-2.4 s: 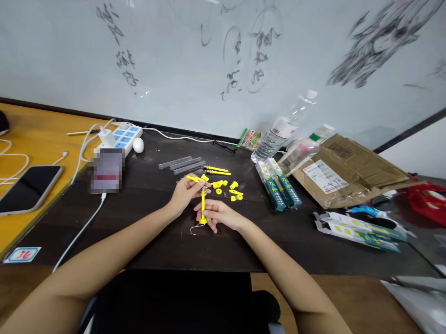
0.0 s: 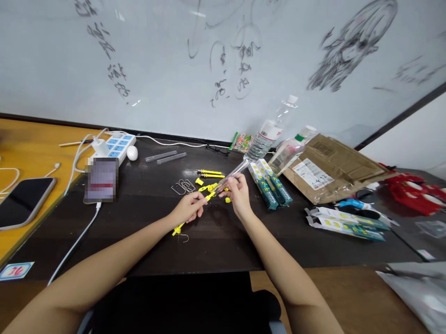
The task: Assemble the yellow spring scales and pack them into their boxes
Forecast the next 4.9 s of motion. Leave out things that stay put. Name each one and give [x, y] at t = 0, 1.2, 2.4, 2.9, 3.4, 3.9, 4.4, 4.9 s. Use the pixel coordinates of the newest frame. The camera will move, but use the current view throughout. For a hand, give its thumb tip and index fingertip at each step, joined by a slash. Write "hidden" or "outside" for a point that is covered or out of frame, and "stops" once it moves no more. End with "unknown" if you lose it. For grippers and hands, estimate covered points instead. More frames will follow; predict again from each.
yellow spring rod with metal hook: [194, 212] [201, 205] [212, 193] [214, 190] [225, 183] stops
clear plastic scale tube: [231, 174] [220, 184] [223, 183] [222, 183] [229, 179] [229, 180] [228, 181] [225, 182]
left hand: [222, 194]/[217, 199] [222, 198]/[220, 176] [219, 192]/[220, 192] [213, 195]/[216, 186] [216, 192]/[216, 182] [224, 197]/[220, 197] [225, 198]/[224, 203] [225, 199]/[224, 204]
right hand: [241, 173]/[244, 173] [230, 180]/[229, 179] [230, 182]/[227, 180] [225, 185]/[225, 182] [237, 177]/[237, 176] [239, 176]/[239, 174] [237, 178]/[237, 176] [232, 182]/[232, 181]

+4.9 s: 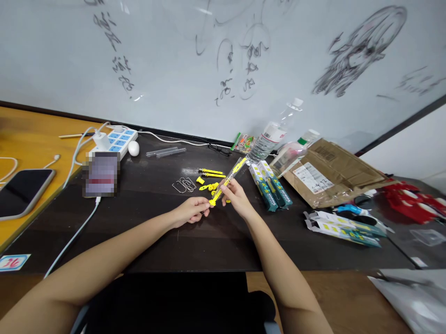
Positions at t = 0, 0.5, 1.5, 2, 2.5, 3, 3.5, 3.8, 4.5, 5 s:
yellow spring rod with metal hook: [226, 183] [225, 182] [224, 185] [224, 192] [221, 195] [219, 187] [206, 183] [202, 181] stops
clear plastic scale tube: [228, 181] [226, 181] [224, 185] [224, 192] [221, 195] [219, 187] [207, 183] [203, 181] stops
left hand: [226, 199]/[224, 203] [225, 199]/[222, 203] [222, 192]/[215, 195] [216, 187]/[213, 196] [220, 188]/[216, 192] [216, 180]/[211, 187] [207, 175]/[201, 180] [202, 173]/[196, 179] stops
right hand: [234, 182]/[233, 181] [230, 185]/[230, 184] [224, 187]/[227, 185] [220, 190]/[225, 190] [218, 191]/[224, 192] [217, 192]/[221, 187] [245, 180]/[245, 182] [245, 183]/[244, 184] [247, 193]/[249, 191] [243, 195]/[246, 193]

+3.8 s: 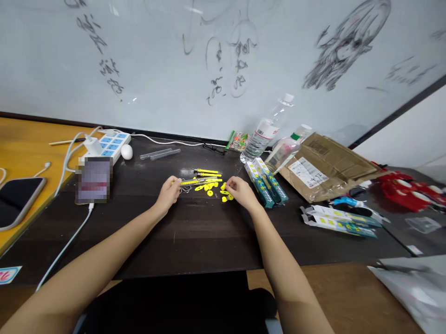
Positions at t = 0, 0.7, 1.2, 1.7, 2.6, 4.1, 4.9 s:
right hand: [241, 182]/[240, 183] [243, 192]/[245, 189] [240, 194]/[242, 192] [244, 189]/[241, 187] [237, 179]/[241, 177] [248, 178]/[245, 175] [240, 178]/[240, 176]

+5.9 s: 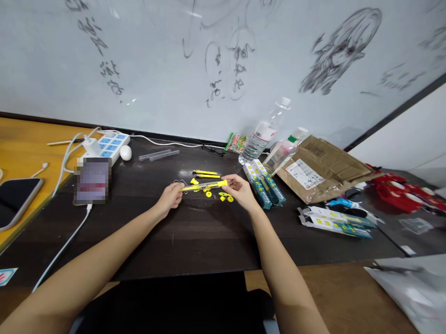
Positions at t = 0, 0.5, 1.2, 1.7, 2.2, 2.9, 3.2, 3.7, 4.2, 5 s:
left hand: [199, 179]/[193, 185] [200, 179]/[193, 185] [200, 179]/[193, 186] [201, 180]/[194, 186] [202, 180]/[196, 186] [202, 180]/[195, 186] [202, 179]/[195, 186] [205, 181]/[199, 187] [208, 187]/[206, 191] [210, 186]/[205, 190]
right hand: [236, 182]/[235, 175] [239, 179]/[236, 172] [238, 181]/[240, 176] [240, 176]/[239, 178] [238, 176]/[237, 179] [235, 180]/[236, 181] [240, 176]/[236, 177] [238, 177]/[238, 177] [241, 176]/[240, 176] [239, 174]/[243, 180]

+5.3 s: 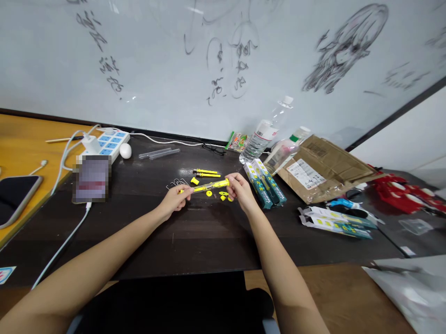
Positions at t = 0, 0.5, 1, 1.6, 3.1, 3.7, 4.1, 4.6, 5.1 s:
small round yellow nut: [223, 198] [223, 198] [223, 198] [223, 198] [229, 178] [228, 180] stops

